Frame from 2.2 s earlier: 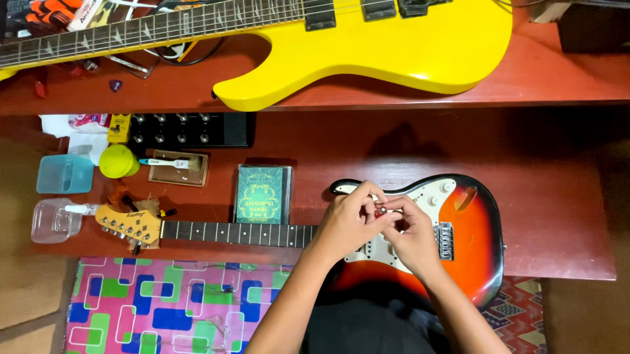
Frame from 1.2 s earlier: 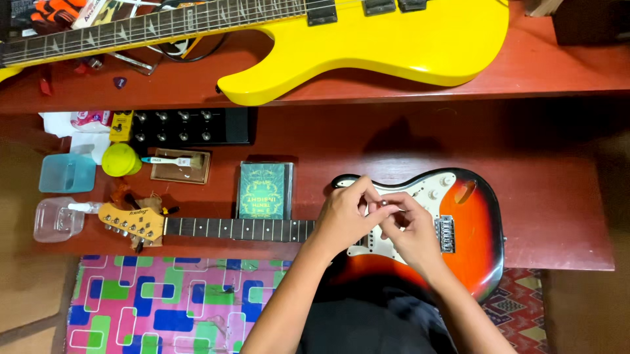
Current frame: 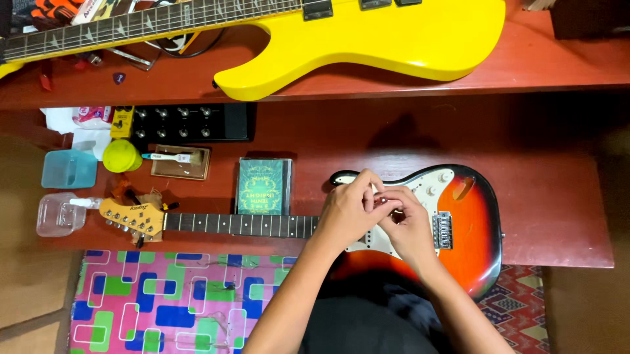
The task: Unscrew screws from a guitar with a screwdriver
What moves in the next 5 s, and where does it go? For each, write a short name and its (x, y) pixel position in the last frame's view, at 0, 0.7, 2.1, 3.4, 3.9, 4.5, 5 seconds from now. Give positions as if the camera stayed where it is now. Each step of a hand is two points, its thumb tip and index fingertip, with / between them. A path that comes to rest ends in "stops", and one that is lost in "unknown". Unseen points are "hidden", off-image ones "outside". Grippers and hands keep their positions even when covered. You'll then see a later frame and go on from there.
red-handled screwdriver: (382, 201) (394, 206) (363, 216) (432, 268) (428, 271) (435, 241) (432, 199)
left hand: (389, 205)/(382, 191) (356, 220)/(362, 214) (259, 194)/(264, 197) (266, 201)/(270, 180) (376, 257)/(374, 252) (389, 226)/(389, 227) (396, 195)/(398, 192)
right hand: (374, 208)/(376, 196) (390, 213)/(392, 183) (359, 220)/(366, 201) (433, 264)/(434, 262) (427, 271)/(430, 265) (427, 238)/(427, 235) (429, 195)/(429, 196)

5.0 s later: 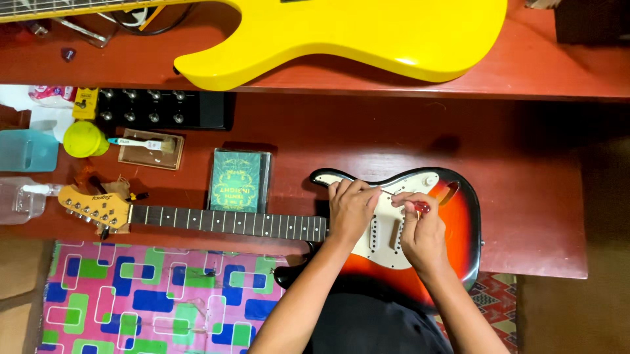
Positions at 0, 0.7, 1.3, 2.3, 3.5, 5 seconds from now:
red-handled screwdriver: (413, 205) (414, 193) (405, 179) (403, 178) (408, 186) (408, 190)
left hand: (378, 195)/(380, 192) (374, 196)/(378, 193) (372, 192)/(384, 174) (413, 184)/(415, 176) (418, 192)/(424, 179) (414, 202)/(413, 188)
right hand: (411, 201)/(411, 201) (407, 188)/(407, 190) (399, 179)/(399, 180) (398, 188)/(407, 166) (401, 185)/(396, 182) (398, 198)/(397, 185)

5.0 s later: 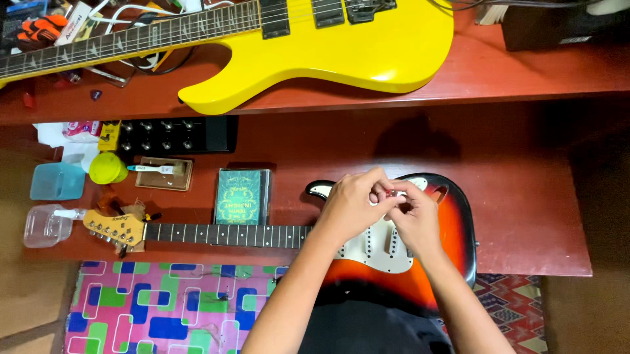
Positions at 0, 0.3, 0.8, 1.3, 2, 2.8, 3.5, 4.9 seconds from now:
red-handled screwdriver: (391, 193) (387, 187) (383, 189) (383, 188) (392, 183) (354, 192) (347, 223) (435, 185)
left hand: (394, 202)/(392, 189) (390, 194)/(393, 185) (391, 192)/(385, 187) (390, 191)/(378, 184) (369, 204)/(371, 201) (257, 202)/(260, 199) (242, 216)/(243, 200) (397, 200)/(398, 188)
right hand: (385, 202)/(382, 189) (390, 200)/(386, 179) (383, 195)/(385, 186) (379, 196)/(379, 184) (385, 187)/(390, 163) (361, 190)/(361, 174) (351, 221)/(360, 207) (432, 182)/(427, 181)

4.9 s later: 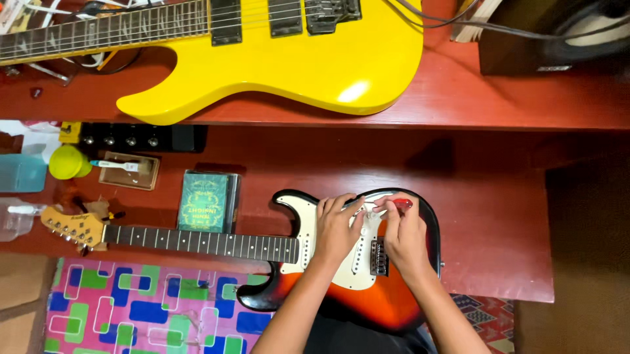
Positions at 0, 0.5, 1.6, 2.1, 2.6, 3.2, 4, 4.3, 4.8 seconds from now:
red-handled screwdriver: (397, 205) (392, 198) (394, 194) (392, 190) (378, 200) (374, 190) (387, 191) (382, 196) (382, 193)
left hand: (362, 212)/(364, 200) (360, 212)/(366, 198) (394, 299)/(408, 257) unknown
right hand: (393, 201)/(390, 199) (387, 196)/(385, 195) (385, 192)/(386, 193) (379, 190)/(385, 193) (372, 198)/(374, 197) (373, 199)/(380, 189) (381, 198)/(391, 188) (376, 196)/(382, 189) (380, 201)/(386, 187)

